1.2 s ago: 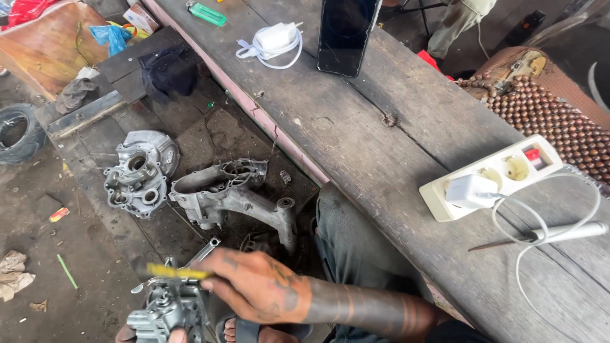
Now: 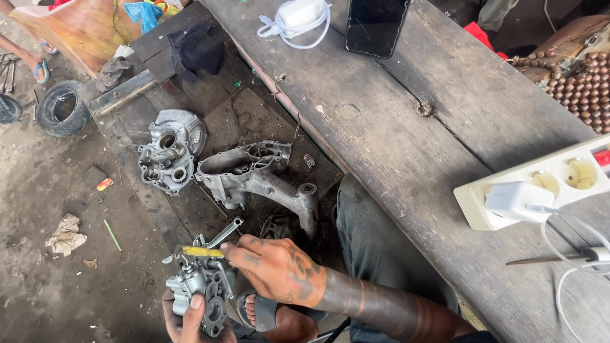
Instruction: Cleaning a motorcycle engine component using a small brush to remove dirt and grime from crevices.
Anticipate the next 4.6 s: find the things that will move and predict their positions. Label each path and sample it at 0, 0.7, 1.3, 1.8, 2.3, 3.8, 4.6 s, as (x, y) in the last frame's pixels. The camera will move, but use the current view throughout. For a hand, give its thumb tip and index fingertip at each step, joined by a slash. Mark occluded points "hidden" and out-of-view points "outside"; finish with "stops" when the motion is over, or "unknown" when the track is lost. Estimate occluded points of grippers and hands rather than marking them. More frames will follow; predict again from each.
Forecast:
small yellow-handled brush: (212, 252) (213, 245) (211, 254) (208, 258) (214, 254) (293, 220) (228, 257)
left hand: (196, 295)/(167, 292) (195, 304)/(163, 297) (195, 298)/(168, 295) (193, 298)/(168, 292) (196, 302)/(172, 291) (210, 297)/(186, 285) (206, 297)/(190, 289)
right hand: (239, 262)/(224, 247) (236, 258)/(222, 249) (238, 262)/(221, 247) (235, 268)/(219, 254) (239, 264)/(223, 248) (299, 224)/(289, 224) (241, 268)/(231, 252)

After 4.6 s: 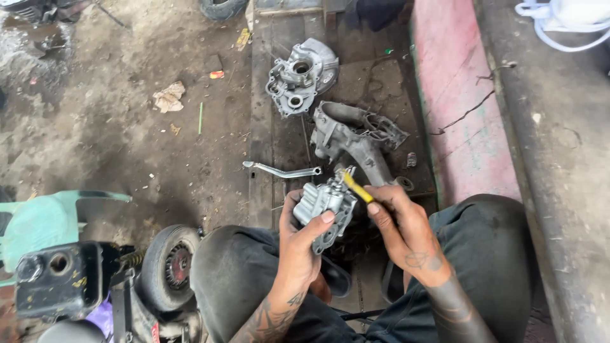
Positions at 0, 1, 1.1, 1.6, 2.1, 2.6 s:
left hand: (331, 214)/(312, 199) (326, 215)/(308, 194) (325, 212)/(310, 194) (327, 214)/(312, 196) (319, 213)/(302, 193) (319, 213)/(301, 192)

